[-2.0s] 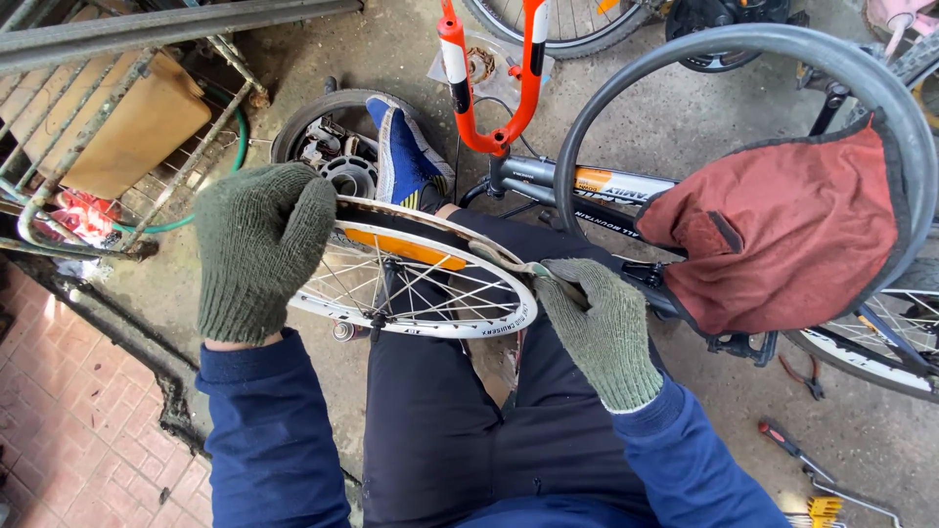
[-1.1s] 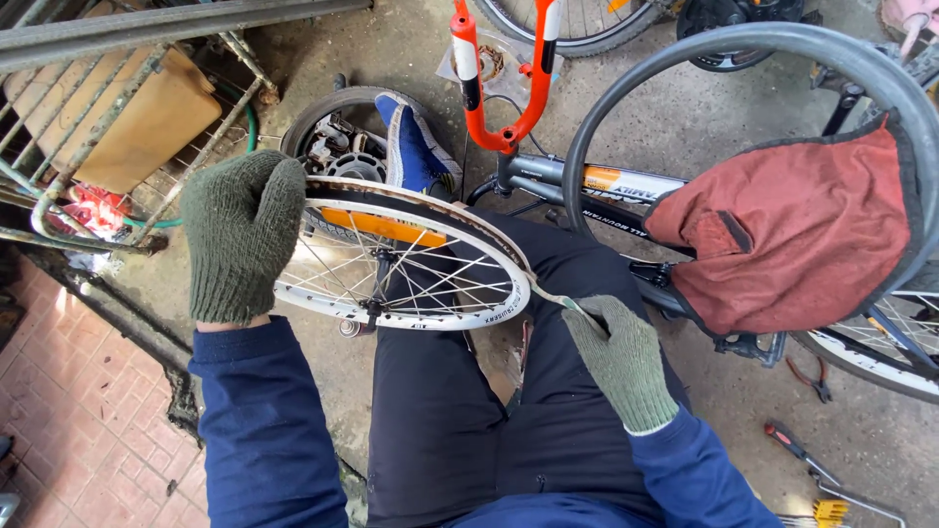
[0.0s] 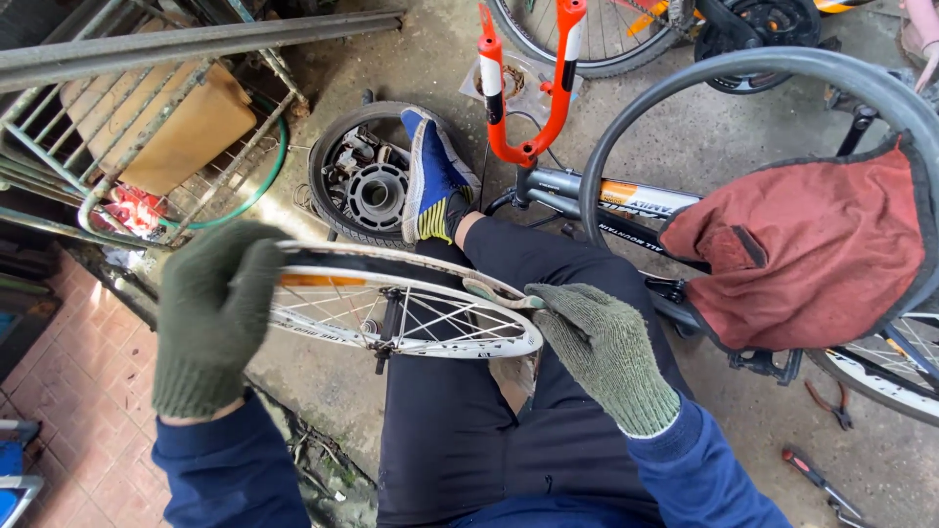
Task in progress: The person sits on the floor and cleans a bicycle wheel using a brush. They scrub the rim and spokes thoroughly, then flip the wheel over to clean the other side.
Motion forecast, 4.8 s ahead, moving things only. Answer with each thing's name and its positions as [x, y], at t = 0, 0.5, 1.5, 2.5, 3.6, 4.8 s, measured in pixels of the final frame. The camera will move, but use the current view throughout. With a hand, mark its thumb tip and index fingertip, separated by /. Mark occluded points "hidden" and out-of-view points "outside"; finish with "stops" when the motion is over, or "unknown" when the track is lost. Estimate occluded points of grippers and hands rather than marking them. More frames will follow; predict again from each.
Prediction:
small white spoked bicycle wheel: [390, 302] [378, 292] [379, 288] [381, 289] [380, 289] [372, 288]
small green-handled scrub brush: [531, 302] [563, 316] [550, 323] [525, 308] [523, 295] [529, 308]
left hand: [277, 249]/[289, 242] [362, 212]/[345, 242] [354, 204]/[340, 232] [348, 214]/[332, 240] [350, 208]/[334, 238] [315, 210]/[313, 230]
right hand: [539, 322]/[531, 289] [571, 336]/[568, 311] [552, 337]/[553, 321] [531, 328]/[532, 327] [531, 314]/[535, 310] [538, 327]/[544, 335]

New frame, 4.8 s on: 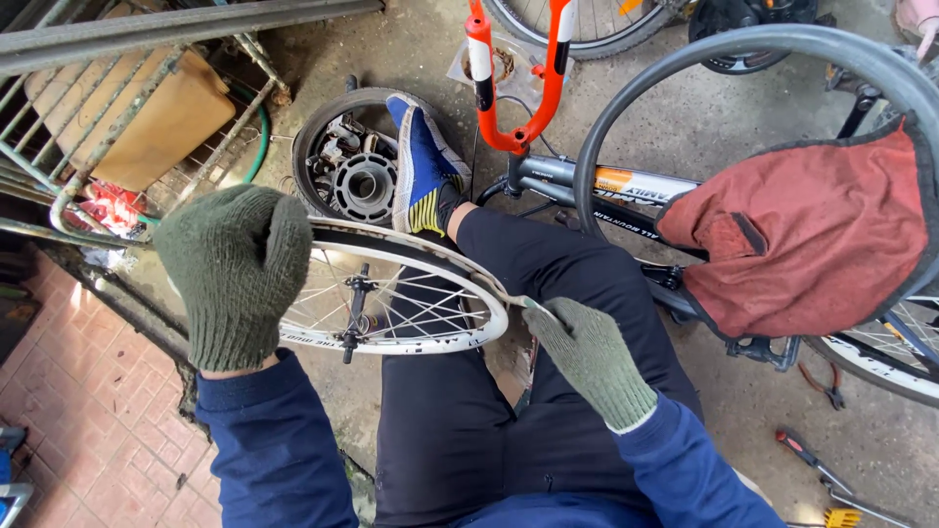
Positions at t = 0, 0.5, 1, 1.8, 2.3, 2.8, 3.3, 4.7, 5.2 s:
small white spoked bicycle wheel: [358, 287] [354, 286] [348, 285] [362, 289] [367, 286] [357, 284] [360, 291] [376, 298] [389, 296]
small green-handled scrub brush: [522, 301] [528, 316] [522, 323] [508, 288] [534, 287] [530, 289] [591, 291] [538, 293] [528, 274]
left hand: [293, 207]/[293, 228] [285, 193]/[285, 216] [261, 194]/[259, 225] [298, 206]/[299, 235] [352, 200]/[335, 228] [306, 189]/[300, 228] [135, 227]/[184, 255] [348, 216]/[312, 258] [377, 209]/[338, 259]
right hand: [532, 320]/[539, 328] [532, 331]/[536, 342] [523, 339]/[528, 356] [516, 308]/[522, 317] [548, 311]/[560, 319] [539, 307]/[550, 321] [591, 303]/[593, 296] [554, 317]/[551, 303] [548, 289]/[552, 292]

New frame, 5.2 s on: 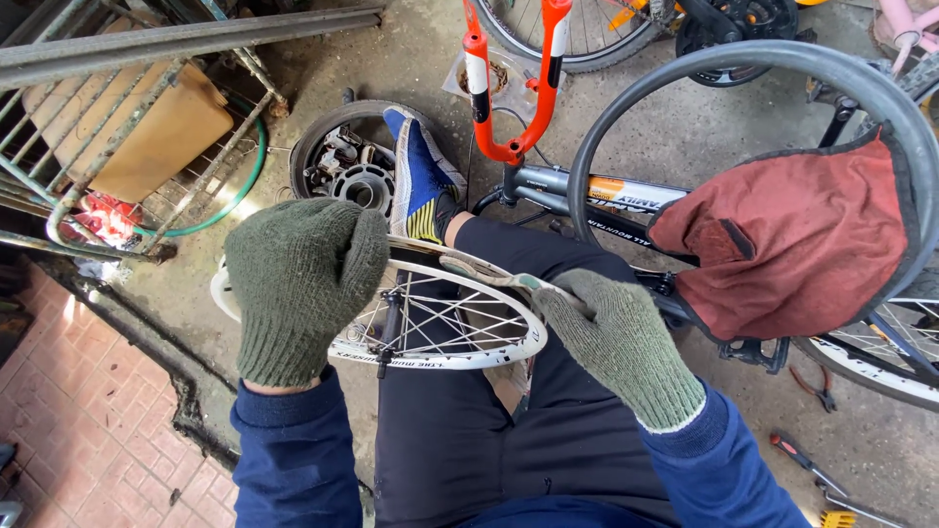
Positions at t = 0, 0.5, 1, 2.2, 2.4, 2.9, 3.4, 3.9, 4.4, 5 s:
small white spoked bicycle wheel: [390, 302] [378, 299] [362, 296] [357, 297] [361, 304] [353, 299] [342, 299] [346, 297] stops
small green-handled scrub brush: [525, 280] [534, 296] [545, 317] [528, 328] [508, 313] [515, 315] [518, 324] [518, 330] [516, 312] [503, 297]
left hand: [380, 217]/[340, 265] [330, 211]/[334, 230] [291, 202]/[289, 222] [242, 211]/[244, 238] [258, 222]/[262, 246] [247, 213]/[251, 243] [209, 216]/[223, 247] [232, 211]/[238, 237] [252, 201]/[248, 238] [236, 209]/[242, 241]
right hand: [545, 295]/[548, 298] [550, 315]/[547, 312] [553, 336]/[558, 349] [536, 346]/[533, 356] [517, 331]/[512, 332] [521, 330]/[516, 341] [526, 340]/[527, 351] [525, 346]/[521, 356] [525, 332]/[517, 342] [513, 314]/[514, 321]

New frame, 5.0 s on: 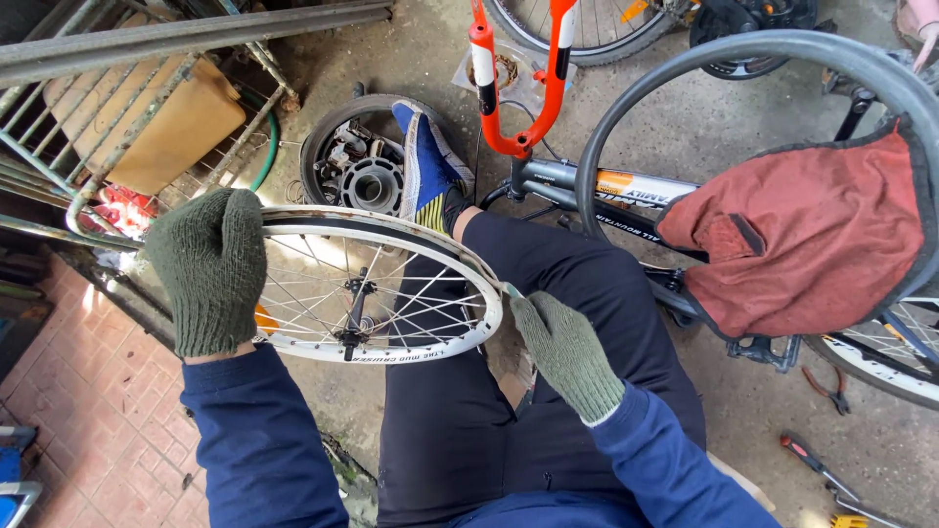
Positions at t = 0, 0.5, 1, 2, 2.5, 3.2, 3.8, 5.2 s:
small white spoked bicycle wheel: [357, 286] [360, 287] [357, 289] [350, 284] [346, 280] [394, 289] [433, 278] [496, 274]
small green-handled scrub brush: [509, 290] [504, 288] [514, 312] [522, 323] [628, 282] [471, 222] [512, 226] [551, 290]
left hand: [244, 199]/[250, 230] [244, 197]/[249, 231] [223, 204]/[241, 234] [226, 180]/[245, 213] [220, 177]/[235, 217] [383, 234]/[400, 177] [414, 255]/[415, 207] [492, 309]/[489, 293]
right hand: [518, 308]/[520, 315] [510, 303]/[507, 313] [524, 330]/[515, 340] [535, 342]/[532, 346] [636, 313]/[643, 319] [479, 278]/[481, 220] [507, 265]/[515, 224] [575, 330]/[564, 300]

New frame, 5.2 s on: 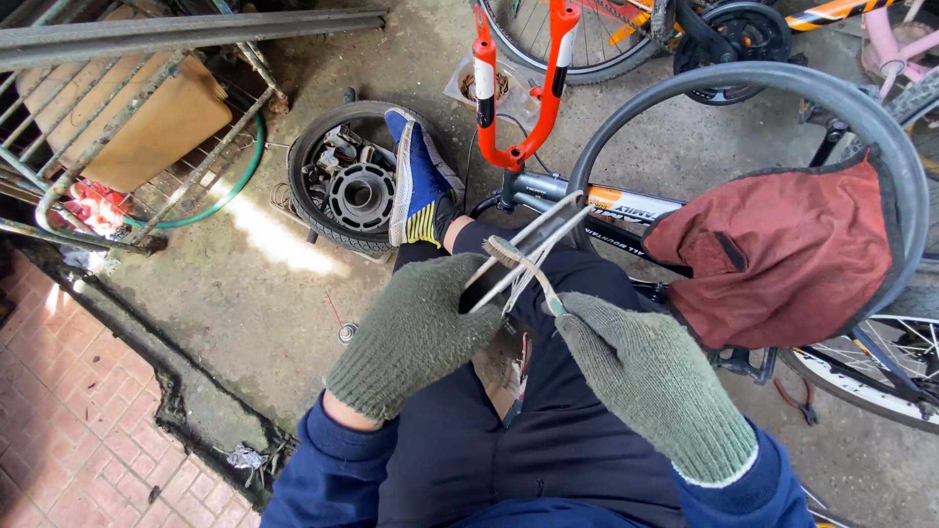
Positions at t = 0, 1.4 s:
small green-handled scrub brush: [550, 296] [602, 248]
right hand: [573, 336]/[562, 306] [611, 276]/[612, 258]

